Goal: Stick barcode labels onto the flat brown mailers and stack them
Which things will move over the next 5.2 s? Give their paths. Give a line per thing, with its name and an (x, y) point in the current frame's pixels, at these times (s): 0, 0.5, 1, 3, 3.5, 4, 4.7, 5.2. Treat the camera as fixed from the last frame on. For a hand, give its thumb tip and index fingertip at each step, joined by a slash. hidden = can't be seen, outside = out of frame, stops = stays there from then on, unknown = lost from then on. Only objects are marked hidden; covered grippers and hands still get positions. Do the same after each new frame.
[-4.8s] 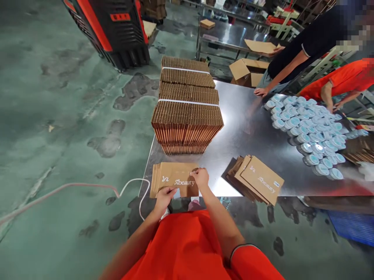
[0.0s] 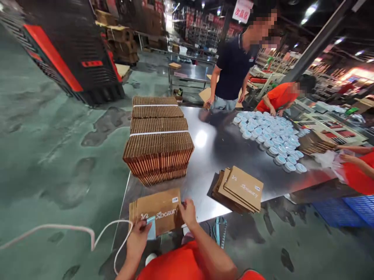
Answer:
flat brown mailer: (159, 212) (181, 208) (247, 191) (248, 188) (248, 188) (248, 188) hidden hidden
flat brown mailer: hidden (156, 213) (156, 213) (156, 213) (159, 212) (227, 188) (245, 185) (245, 185)
blue label backing strip: hidden hidden hidden (156, 227) hidden hidden (158, 231) (164, 226)
white barcode label: (175, 200) (198, 195) (258, 191) (257, 189) (257, 189) (257, 189) hidden hidden
white barcode label: hidden hidden hidden hidden (174, 199) (243, 184) (257, 185) (257, 185)
right hand: (182, 205)/(182, 202) (202, 206)/(206, 200) (228, 196)/(229, 194) (173, 198)/(177, 197) (178, 207)/(178, 207) (239, 193)/(244, 192) (162, 227)/(164, 224) (166, 221)/(166, 219)

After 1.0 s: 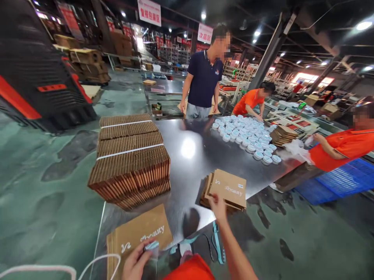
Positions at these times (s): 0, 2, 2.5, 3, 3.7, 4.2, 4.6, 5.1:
flat brown mailer: (143, 234) (143, 234) (141, 231) (210, 189) (228, 182) stops
blue label backing strip: hidden (139, 250) hidden hidden (139, 252) (146, 245) (147, 248) (140, 248)
white barcode label: hidden hidden (160, 215) (226, 182) (239, 180) stops
white barcode label: hidden hidden hidden hidden hidden (143, 242) (145, 241) (156, 212)
right hand: (211, 197)/(213, 195) (158, 213)/(162, 211) (164, 222)/(164, 222) (222, 191)/(226, 189) (143, 246)/(146, 243) (147, 238)/(148, 236) (150, 235)/(151, 238) (158, 210)/(157, 213)

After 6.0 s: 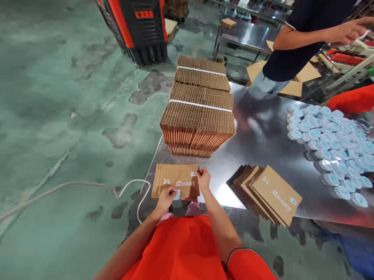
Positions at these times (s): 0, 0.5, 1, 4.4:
flat brown mailer: (179, 181) (224, 190) (288, 202) (286, 201)
flat brown mailer: hidden hidden (179, 187) (188, 185)
blue label backing strip: (176, 194) (177, 200) (177, 206) hidden
white barcode label: (193, 173) (239, 190) (315, 218) (304, 211)

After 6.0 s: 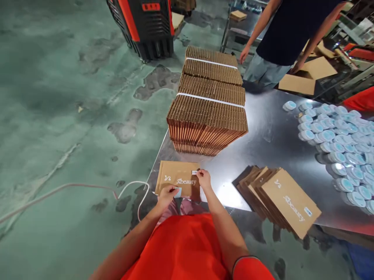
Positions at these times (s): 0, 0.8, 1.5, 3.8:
flat brown mailer: (179, 180) (179, 180) hidden (292, 201)
white barcode label: (195, 173) (195, 173) hidden (311, 209)

